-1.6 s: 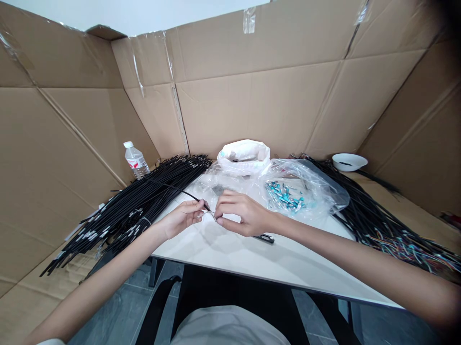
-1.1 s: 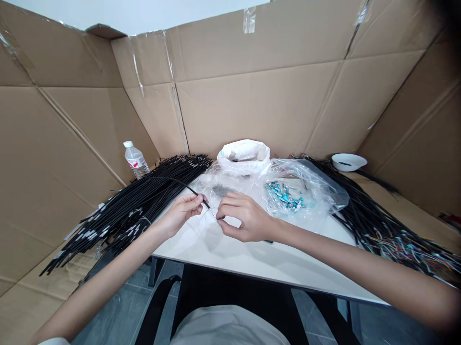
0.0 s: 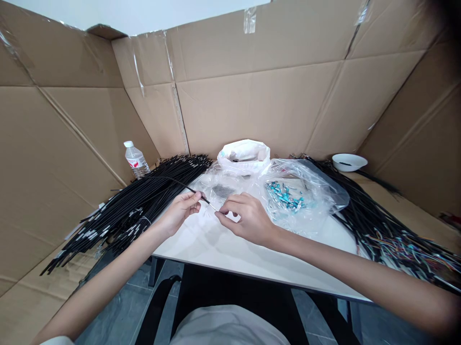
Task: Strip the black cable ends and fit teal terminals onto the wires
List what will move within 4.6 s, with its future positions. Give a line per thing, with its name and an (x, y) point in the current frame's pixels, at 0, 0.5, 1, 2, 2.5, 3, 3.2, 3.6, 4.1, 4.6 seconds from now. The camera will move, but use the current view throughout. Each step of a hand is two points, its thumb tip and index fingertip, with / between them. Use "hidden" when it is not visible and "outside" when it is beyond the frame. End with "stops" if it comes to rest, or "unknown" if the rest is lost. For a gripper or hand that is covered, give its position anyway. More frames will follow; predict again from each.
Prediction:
black cable: (170, 178) (170, 178) (171, 180) (170, 182) (170, 182) (170, 182) (170, 178) (165, 159) (166, 148) (164, 130)
black thread snips: (263, 237) (263, 237) (263, 237) (263, 237) (263, 237) (263, 237) (259, 236) (255, 234) (261, 233) (254, 190)
left hand: (204, 194)/(204, 200) (204, 192)/(205, 196) (206, 190)/(208, 195) (204, 190)/(204, 197) (204, 190)/(204, 197) (204, 190)/(204, 197) (204, 190)/(206, 198) (211, 181)/(206, 188) (216, 173)/(212, 179) (222, 165)/(215, 173)
right hand: (218, 213)/(223, 220) (216, 209)/(215, 213) (218, 207)/(217, 210) (217, 211)/(215, 214) (216, 213)/(215, 216) (217, 211)/(217, 214) (222, 203)/(223, 210) (256, 229)/(259, 233) (269, 235)/(266, 237) (249, 195)/(250, 196)

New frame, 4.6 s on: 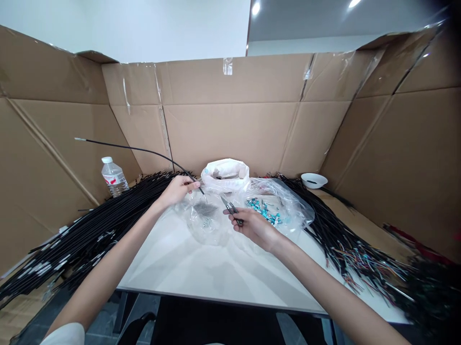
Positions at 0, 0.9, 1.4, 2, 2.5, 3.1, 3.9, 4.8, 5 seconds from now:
black cable: (148, 150) (169, 138) (174, 141) (176, 143) (170, 143) (172, 145) (169, 141) (176, 147) (174, 145)
black thread snips: (232, 210) (221, 197) (221, 199) (222, 199) (222, 200) (222, 199) (223, 198) (222, 200) (221, 201)
left hand: (203, 185)/(197, 192) (207, 174)/(201, 182) (210, 176)/(201, 184) (212, 178)/(208, 185) (210, 177)/(206, 183) (212, 177)/(206, 185) (217, 180)/(212, 183) (216, 183)/(211, 187) (216, 184)/(211, 188)
right hand: (229, 214)/(230, 216) (218, 189)/(218, 202) (219, 194)/(218, 204) (220, 194)/(218, 202) (220, 194)/(219, 203) (219, 193)/(218, 204) (220, 192)/(217, 201) (217, 193)/(221, 205) (217, 194)/(221, 206)

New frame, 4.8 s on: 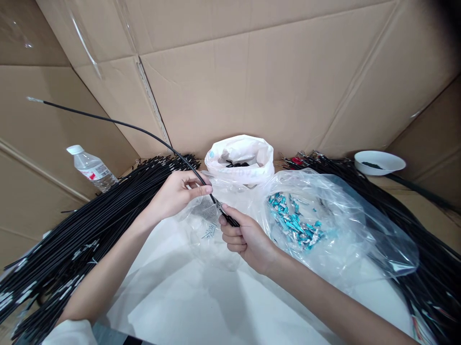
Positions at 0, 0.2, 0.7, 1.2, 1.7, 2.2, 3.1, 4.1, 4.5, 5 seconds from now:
black cable: (133, 127) (129, 125) (119, 131) (120, 125) (123, 131) (114, 143) (148, 162) (132, 116) (172, 105) (192, 113)
black thread snips: (226, 214) (225, 216) (224, 216) (221, 215) (223, 214) (223, 219) (225, 209) (228, 208) (212, 223) (219, 222)
left hand: (216, 188)/(210, 190) (216, 189)/(209, 192) (211, 191)/(207, 192) (212, 191)/(208, 192) (212, 191)/(208, 192) (209, 183)/(203, 185) (209, 182)/(204, 181) (186, 183)/(182, 178) (194, 184)/(194, 166) (202, 190)/(204, 175)
right hand: (219, 202)/(225, 223) (219, 203)/(224, 225) (220, 206)/(224, 223) (219, 205)/(221, 222) (223, 207)/(222, 223) (217, 208)/(220, 227) (218, 202)/(225, 221) (225, 196)/(219, 214) (207, 211)/(209, 232) (214, 212)/(215, 229)

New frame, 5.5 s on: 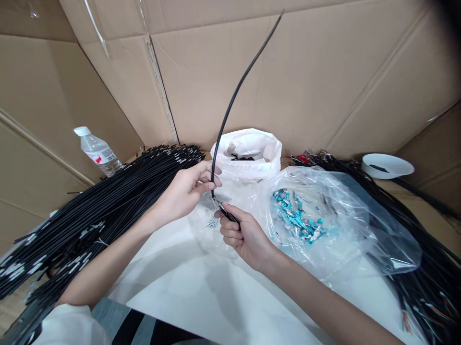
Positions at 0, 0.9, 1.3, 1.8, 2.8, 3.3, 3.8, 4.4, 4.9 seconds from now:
black cable: (235, 94) (251, 99) (258, 99) (268, 106) (270, 101) (268, 96) (261, 97) (238, 105) (223, 112)
left hand: (216, 184)/(221, 175) (218, 189)/(221, 189) (218, 190)/(221, 189) (220, 191)/(223, 191) (221, 190)/(223, 189) (222, 190)/(223, 188) (221, 187)/(222, 185) (220, 185)/(219, 177) (225, 185)/(221, 178)
right hand: (222, 201)/(218, 215) (222, 201)/(224, 213) (220, 200)/(226, 213) (222, 201)/(227, 213) stops

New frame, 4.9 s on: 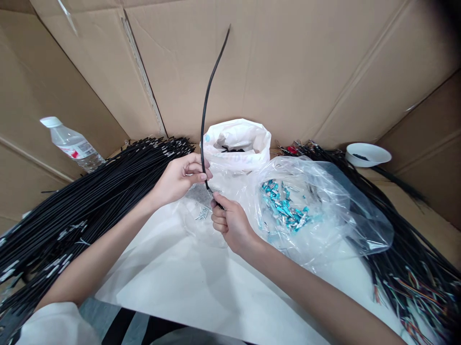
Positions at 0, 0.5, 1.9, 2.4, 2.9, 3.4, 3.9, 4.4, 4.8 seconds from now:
black cable: (206, 99) (201, 95) (195, 128) (186, 127) (180, 125) (163, 117) (131, 114) (112, 114) (123, 120)

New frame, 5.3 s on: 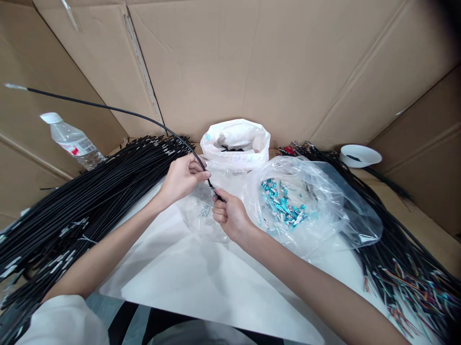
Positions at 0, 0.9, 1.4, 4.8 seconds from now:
black cable: (122, 111) (114, 121) (111, 123) (142, 182)
black thread snips: (218, 196) (215, 197) (215, 196) (238, 183)
right hand: (215, 188)/(220, 198) (217, 191)/(215, 202) (216, 190)/(215, 201) (222, 185)/(230, 191)

